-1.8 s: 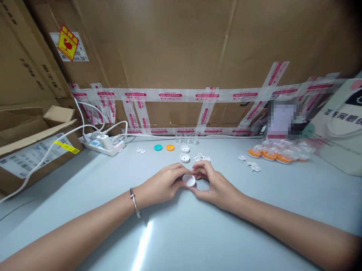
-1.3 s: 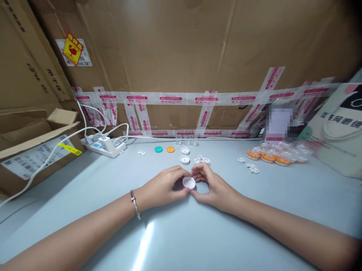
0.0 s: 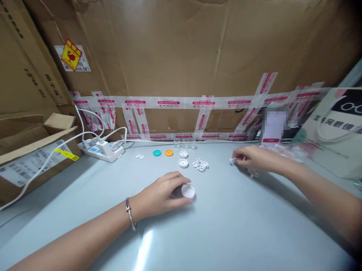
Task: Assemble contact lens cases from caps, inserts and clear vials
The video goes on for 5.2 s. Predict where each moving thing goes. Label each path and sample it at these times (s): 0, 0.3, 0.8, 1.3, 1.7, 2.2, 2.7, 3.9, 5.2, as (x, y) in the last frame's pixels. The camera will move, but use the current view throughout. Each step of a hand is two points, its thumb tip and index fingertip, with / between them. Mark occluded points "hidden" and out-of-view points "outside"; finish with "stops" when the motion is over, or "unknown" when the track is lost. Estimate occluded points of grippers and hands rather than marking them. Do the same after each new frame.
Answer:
white lens holder stem: (232, 161) (201, 169) (181, 166) (173, 158) (175, 160) (183, 168) (184, 165) (183, 177) (174, 159)
white lens basket insert: hidden hidden hidden (205, 165) (201, 156) (188, 169) (190, 163) (186, 173) (176, 156)
left hand: (191, 201)/(194, 188) (185, 176)/(190, 175) (182, 171)/(184, 176) (175, 163)/(176, 167) (178, 167)/(179, 171) (185, 172)/(187, 175) (182, 172)/(184, 175) (184, 184)/(179, 187) (175, 165)/(176, 172)
right hand: (234, 162)/(237, 164) (209, 169)/(199, 170) (197, 151)/(191, 147) (208, 167)/(206, 170) (202, 159)/(204, 160) (188, 174)/(187, 169) (190, 167)/(187, 161) (183, 172)/(181, 173) (201, 168)/(201, 166)

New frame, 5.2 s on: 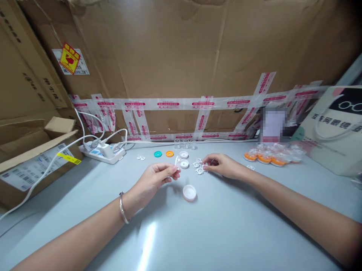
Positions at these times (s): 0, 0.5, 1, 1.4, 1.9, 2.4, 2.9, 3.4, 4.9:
white lens holder stem: (176, 162) (179, 164) (180, 165) (179, 165) (189, 176) (189, 177) (190, 178) (187, 174) (189, 178)
white lens basket insert: (178, 159) (180, 160) (181, 161) (180, 161) (190, 172) (190, 174) (191, 175) (188, 171) (190, 175)
white lens basket insert: (205, 166) (207, 161) (213, 170) stops
white lens basket insert: hidden hidden hidden (206, 157) (193, 171) (193, 173) (197, 173) (196, 170) (192, 175)
left hand: (177, 167)/(179, 174) (179, 169)/(182, 175) (180, 170)/(182, 177) (179, 170)/(182, 176) (188, 182)/(191, 185) (188, 184)/(192, 184) (188, 184)/(191, 186) (184, 180)/(187, 182) (188, 184)/(190, 187)
right hand: (202, 168)/(202, 167) (200, 164)/(198, 161) (204, 164)/(201, 162) (205, 161)/(203, 155) (196, 167)/(194, 164) (193, 171)/(193, 171) (191, 174)/(186, 166) (193, 172)/(189, 163) (190, 170)/(186, 185)

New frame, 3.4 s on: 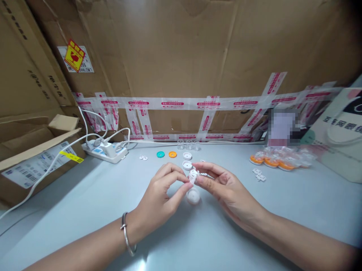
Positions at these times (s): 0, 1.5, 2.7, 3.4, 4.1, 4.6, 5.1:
white lens holder stem: (192, 178) (194, 182) (189, 177) (189, 181) (194, 184) (197, 181) (194, 189)
white lens basket insert: (193, 175) (195, 179) (189, 175) (190, 180) (195, 182) (197, 179) (195, 188)
white lens basket insert: (202, 174) (198, 179) (193, 174) hidden hidden hidden hidden
left hand: (189, 185)/(192, 186) (193, 188)/(195, 191) (184, 182)/(188, 183) (184, 186)/(188, 190) (194, 200)/(198, 198) (196, 206)/(193, 181) (197, 205)/(195, 193)
right hand: (199, 176)/(194, 166) (196, 174)/(191, 189) (194, 178)/(188, 168) (190, 186)/(187, 175) (191, 187)/(194, 183) (195, 181)/(195, 179) (194, 192)/(193, 190)

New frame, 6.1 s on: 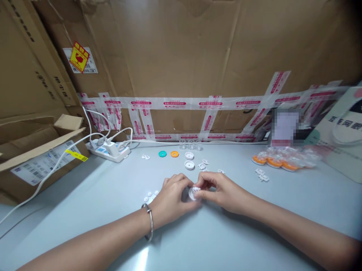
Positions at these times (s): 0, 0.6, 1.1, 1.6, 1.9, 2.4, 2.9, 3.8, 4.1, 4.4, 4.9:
white cap with orange top: (195, 193) (195, 194) (194, 195) (194, 192) (195, 192) (197, 189) (195, 187) (195, 186) (195, 188) (196, 191) (198, 191)
white lens holder stem: (196, 190) (195, 192) (195, 192) (194, 189) (196, 186) (201, 183) (202, 180) (204, 181) (205, 184) stops
white lens basket insert: (196, 190) (195, 191) (195, 191) (194, 188) (196, 185) (202, 182) (203, 178) (205, 179) (207, 182) (207, 187) (209, 184)
clear plastic vial: (200, 146) (200, 146) (201, 145) (210, 167) (207, 175) (204, 181) (204, 178) (207, 180) (208, 183) (209, 187) (210, 184)
left hand: (201, 203)/(198, 191) (199, 203)/(197, 192) (198, 204)/(197, 193) (197, 201)/(198, 190) (200, 202)/(201, 192) (204, 198)/(206, 181) (203, 191)/(203, 181) (204, 191)/(207, 180) (204, 195)/(211, 179) (205, 199)/(214, 186) (208, 197)/(210, 189)
right hand: (196, 195)/(199, 195) (204, 168)/(204, 164) (195, 149)/(199, 141) (212, 166)/(211, 159) (211, 177)/(211, 166) (208, 186)/(202, 171) (206, 183)/(201, 170) (206, 179)/(203, 170) (210, 185)/(202, 178) (212, 192)/(202, 184) (210, 190)/(202, 173)

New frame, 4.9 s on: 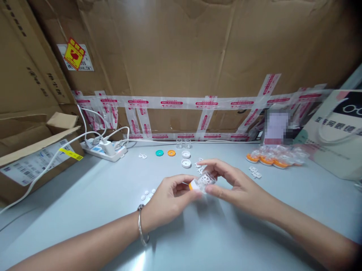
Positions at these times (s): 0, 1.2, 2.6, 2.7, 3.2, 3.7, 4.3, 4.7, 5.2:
white cap with orange top: (195, 187) (194, 187) (193, 182) (193, 182) (192, 182) (200, 179) (240, 150) hidden hidden
white lens holder stem: (203, 181) (196, 179) (191, 172) (191, 172) (189, 171) (206, 171) hidden hidden hidden
white lens basket insert: (205, 180) (196, 177) (191, 169) (190, 169) (189, 170) (207, 170) hidden hidden hidden
clear plastic vial: (206, 179) (197, 177) (191, 171) (191, 171) (189, 170) (207, 171) (242, 143) hidden hidden
left hand: (204, 192)/(206, 185) (201, 190)/(197, 182) (198, 183)/(194, 176) (198, 182)/(194, 176) (195, 182)/(191, 176) (203, 198)/(194, 175) (193, 183)/(194, 178) (191, 181)/(193, 179) (158, 150)/(159, 153)
right hand: (206, 186)/(198, 169) (201, 177)/(201, 174) (193, 186)/(185, 180) (193, 187)/(184, 179) (195, 189)/(186, 180) (202, 173)/(202, 168) (236, 144)/(235, 142) (244, 150)/(242, 149) (225, 149)/(220, 148)

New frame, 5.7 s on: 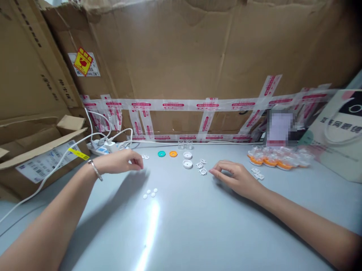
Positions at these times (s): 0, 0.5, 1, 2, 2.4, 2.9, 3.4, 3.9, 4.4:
small white gear: (147, 157) (145, 155) (171, 168) (196, 194) (196, 194) (196, 194) (196, 194) (196, 194) (192, 186)
teal round cap: (162, 154) (162, 154) (162, 154) (162, 154) (162, 154) (164, 157) (195, 184) (196, 194) (192, 187)
left hand: (139, 167)/(140, 170) (143, 157)/(147, 154) (168, 167)/(168, 168) (155, 159)/(157, 158) (180, 172)/(187, 164) (162, 159)/(163, 159) (194, 188)/(197, 177) (198, 201)/(200, 190) (176, 169)/(177, 165)
right hand: (212, 171)/(215, 179) (212, 171)/(214, 178) (214, 169)/(216, 176) (213, 173)/(212, 178) (210, 175)/(208, 179) (210, 176)/(208, 180) (211, 175)/(208, 179) (208, 179)/(206, 182) (209, 180)/(207, 184)

